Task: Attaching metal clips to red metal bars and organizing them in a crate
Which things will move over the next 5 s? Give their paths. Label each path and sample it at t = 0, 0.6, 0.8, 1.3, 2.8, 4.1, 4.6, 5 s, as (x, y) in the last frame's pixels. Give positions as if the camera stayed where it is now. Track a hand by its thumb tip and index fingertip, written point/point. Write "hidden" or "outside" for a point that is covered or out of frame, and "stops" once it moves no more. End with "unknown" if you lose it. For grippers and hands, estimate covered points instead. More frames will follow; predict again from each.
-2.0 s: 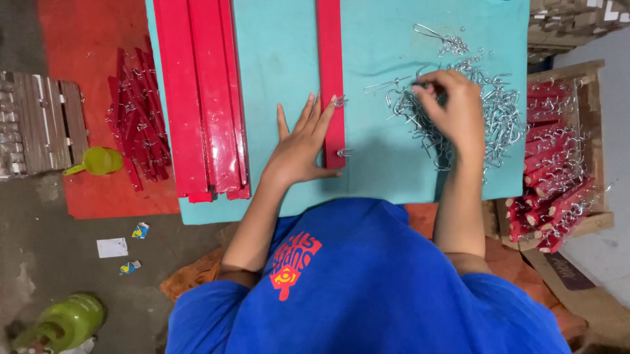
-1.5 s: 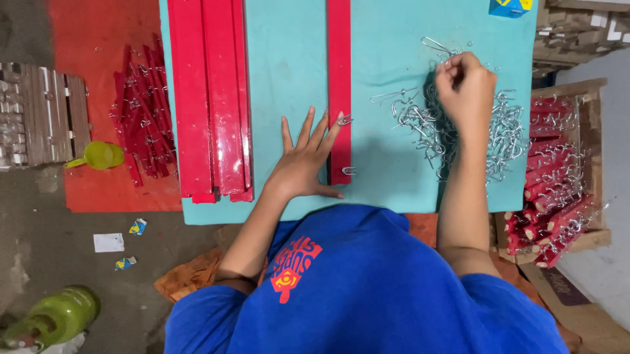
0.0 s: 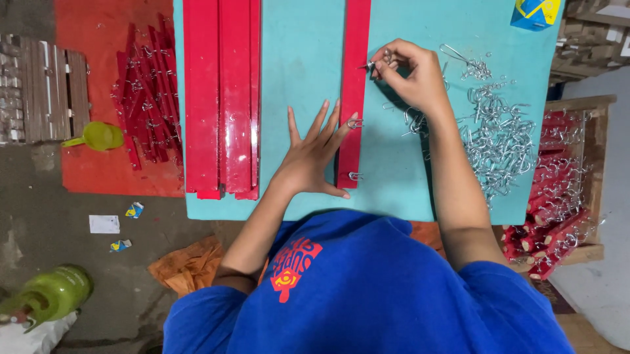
metal hook clip: (375, 64) (371, 55) (368, 58) (371, 86) stops
metal hook clip: hidden hidden hidden hidden (448, 52) outside (381, 8) (386, 37)
right hand: (378, 61)/(375, 62) (361, 65)/(366, 62) (356, 67)/(361, 65) (373, 78)/(383, 46) (438, 57)/(455, 51) (375, 0)/outside unknown

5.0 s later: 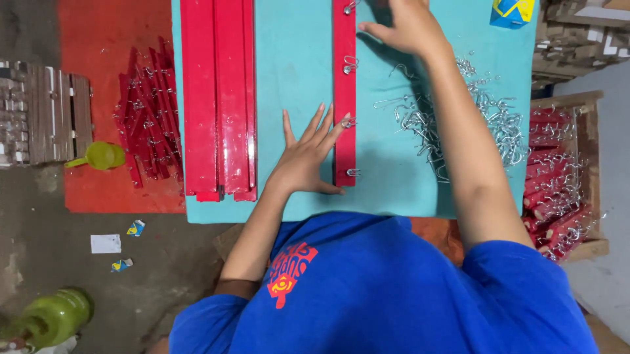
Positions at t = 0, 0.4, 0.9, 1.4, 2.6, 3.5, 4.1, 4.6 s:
red bar with hooks: (345, 84) (348, 89) (352, 97) (352, 91) stops
metal hook clip: (349, 66) (349, 66) (349, 66) (349, 66) (349, 66) (370, 91) (367, 92) (367, 87)
metal hook clip: (350, 8) (350, 8) (350, 8) (350, 8) (350, 8) (382, 28) (379, 28) (375, 22)
metal hook clip: (401, 71) (402, 76) (384, 3) hidden outside hidden hidden hidden
left hand: (344, 197)/(347, 118) (337, 202)/(349, 125) (334, 212)/(350, 139) (333, 210)/(347, 139) (334, 212)/(349, 140) (332, 215)/(355, 145) (334, 215)/(355, 144) (335, 211)/(352, 140)

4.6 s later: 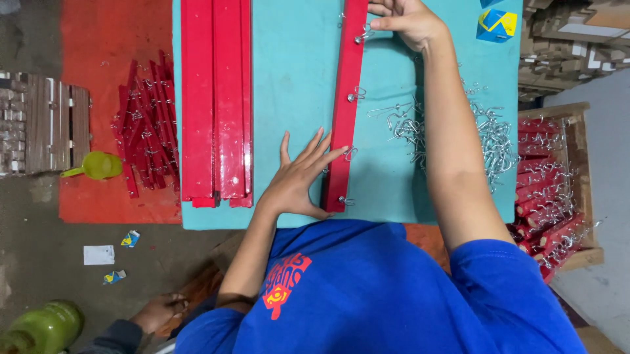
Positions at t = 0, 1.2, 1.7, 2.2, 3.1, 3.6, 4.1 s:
red bar with hooks: (346, 100) (393, 108) (526, 144) outside (570, 217) (559, 216) (560, 227)
metal hook clip: (355, 95) (407, 89) (556, 123) outside hidden hidden hidden
metal hook clip: (362, 35) (423, 32) (563, 107) outside hidden hidden hidden
left hand: (330, 219)/(345, 149) (359, 219)/(374, 162) (444, 228)/(479, 210) (554, 257)/(597, 253) (545, 229)/(555, 226) (544, 232)/(556, 225) (530, 239)/(547, 233)
right hand: (372, 27)/outside (433, 28)/(426, 17) unknown

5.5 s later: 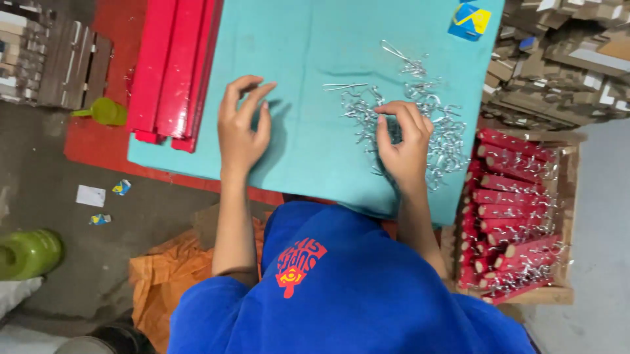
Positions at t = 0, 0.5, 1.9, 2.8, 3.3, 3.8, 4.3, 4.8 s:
plain red bar: (193, 64) (164, 43) (281, 26) (287, 36) (283, 49) (294, 34) (281, 29) (298, 35)
left hand: (265, 103)/(275, 87) (184, 99)/(169, 64) (269, 125)/(266, 92) (260, 115)/(264, 82) (265, 117)/(264, 82) (277, 125)/(276, 88) (286, 117)/(280, 64) (311, 57)/(304, 8)
right hand: (382, 118)/(377, 114) (267, 115)/(262, 113) (284, 86)/(293, 67) (287, 94)/(297, 65) (291, 97)/(294, 76) (300, 86)/(300, 71) (321, 69)/(317, 57) (409, 68)/(411, 59)

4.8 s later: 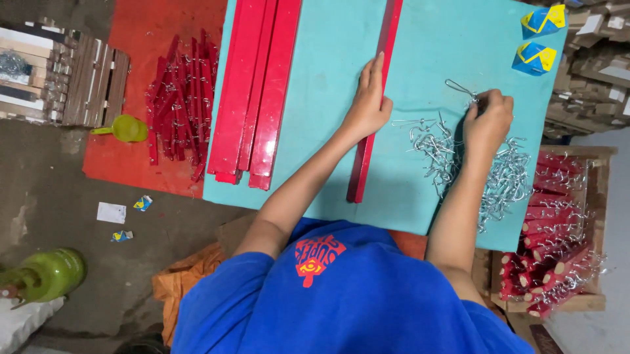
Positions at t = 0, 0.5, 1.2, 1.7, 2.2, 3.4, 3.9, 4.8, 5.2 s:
plain red bar: (379, 84) (378, 87) (380, 93) stops
small metal fastener: hidden (476, 101) (424, 41) (403, 25) (399, 22) stops
right hand: (477, 107)/(480, 100) (480, 102)/(481, 97) (429, 33)/(425, 27) (408, 25)/(405, 26) (403, 28)/(404, 27) (395, 19)/(396, 27) (399, 22)/(392, 22) (398, 22)/(399, 29) (403, 22)/(396, 11)

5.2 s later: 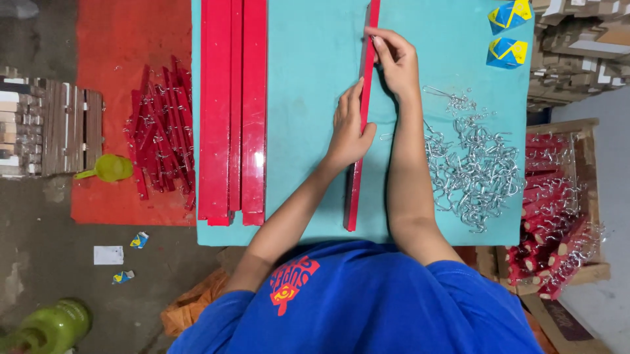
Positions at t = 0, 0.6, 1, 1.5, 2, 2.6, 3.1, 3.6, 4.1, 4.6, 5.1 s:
plain red bar: (363, 111) (364, 112) (363, 115) (363, 115) (364, 115) (363, 115) (364, 116) (364, 114) (364, 114) (359, 95) (359, 97)
left hand: (368, 124)/(362, 80) (368, 125)/(363, 81) (369, 125)/(364, 81) (368, 126)/(363, 81) (369, 125)/(364, 81) (368, 125)/(363, 82) (369, 127)/(364, 82) (368, 124)/(364, 80) (368, 122)/(364, 80) (362, 88)/(354, 47) (365, 86)/(355, 47)
right hand: (377, 36)/(369, 26) (382, 33)/(371, 23) (377, 35)/(382, 51) (376, 37)/(374, 40) (377, 39)/(369, 34) (380, 35)/(369, 31) (374, 38)/(376, 39) (376, 34)/(384, 48) (400, 46)/(407, 57) (462, 89)/(465, 84) (470, 82)/(464, 83)

